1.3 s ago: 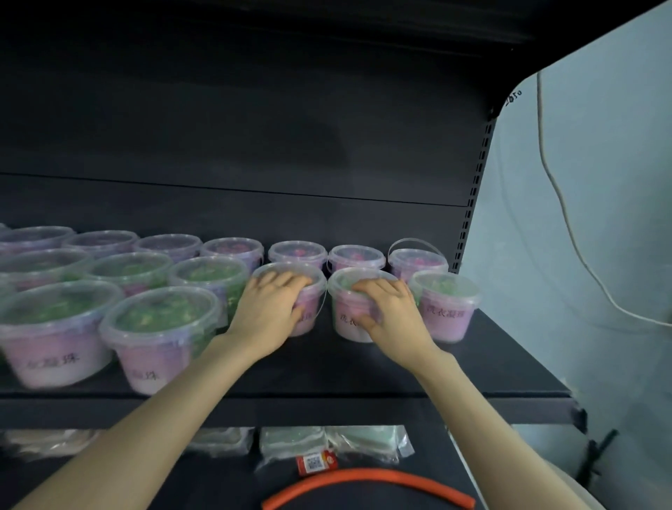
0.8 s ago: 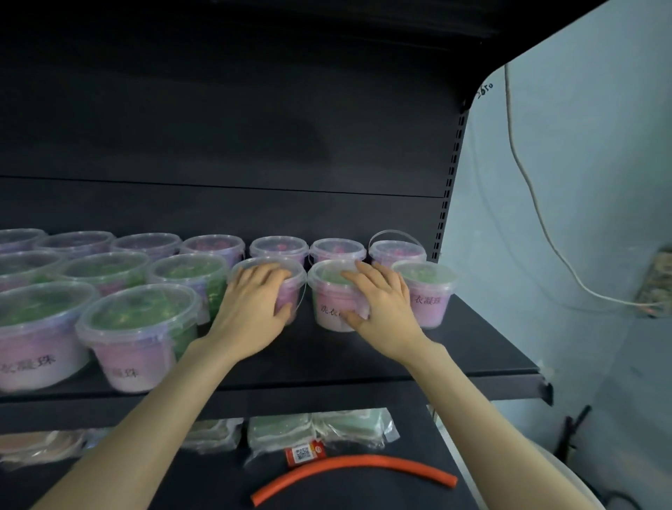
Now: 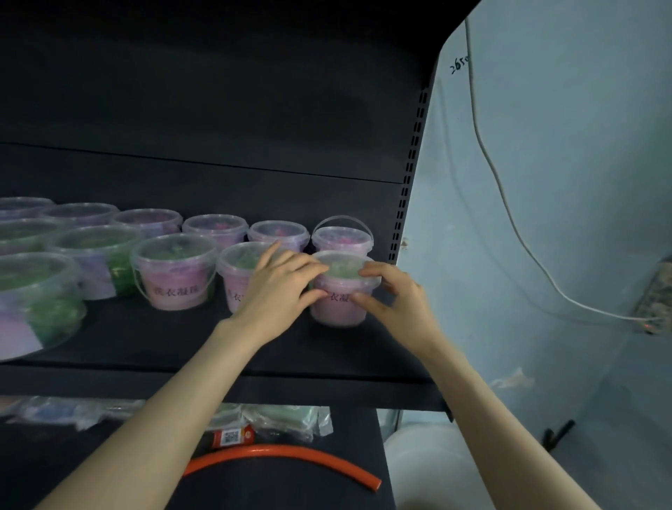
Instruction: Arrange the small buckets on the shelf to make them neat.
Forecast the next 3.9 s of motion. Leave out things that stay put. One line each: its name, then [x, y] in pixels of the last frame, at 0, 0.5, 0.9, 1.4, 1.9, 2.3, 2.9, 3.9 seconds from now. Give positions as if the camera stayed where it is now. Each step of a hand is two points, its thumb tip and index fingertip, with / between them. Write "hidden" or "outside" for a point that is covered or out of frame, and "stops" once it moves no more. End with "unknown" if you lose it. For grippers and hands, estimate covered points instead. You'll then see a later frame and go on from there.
left hand: [321, 294]/[323, 265] [325, 297]/[321, 274] [332, 295]/[333, 262] [329, 228]/[326, 225] [330, 239]/[328, 234] [332, 240]/[328, 233] [304, 241]/[302, 225] [302, 243]/[301, 228]
right hand: [353, 297]/[358, 273] [355, 290]/[359, 276] [358, 287]/[359, 273] [367, 234]/[367, 231] [350, 235]/[360, 244] [344, 238]/[359, 241] [331, 237]/[334, 231] [330, 237]/[329, 231]

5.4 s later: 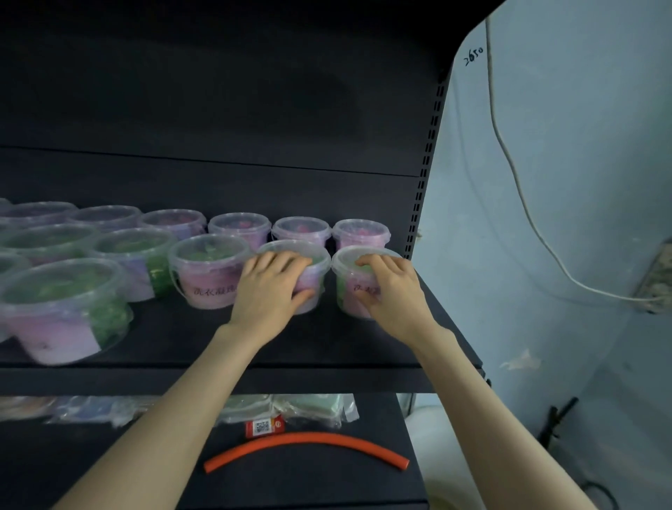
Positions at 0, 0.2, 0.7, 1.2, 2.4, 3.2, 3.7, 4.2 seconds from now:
small clear bucket of green pods: [294, 276] [295, 275] [296, 271] [289, 270] [284, 269] [265, 274] stops
small clear bucket of green pods: hidden outside outside outside outside [39, 297] [75, 295] [79, 294]
small clear bucket of green pods: [65, 310] [65, 310] [65, 310] [65, 310] [65, 310] [109, 305] [130, 303] [134, 302]
left hand: [308, 297]/[304, 264] [308, 294]/[306, 260] [304, 295]/[303, 259] [251, 286]/[240, 244] [221, 293]/[218, 248] outside outside outside
right hand: [359, 289]/[359, 261] [361, 288]/[360, 261] [358, 284]/[360, 258] [327, 287]/[330, 250] [282, 289]/[288, 257] outside/[28, 294] [24, 328]/[41, 300] [28, 330]/[47, 299]

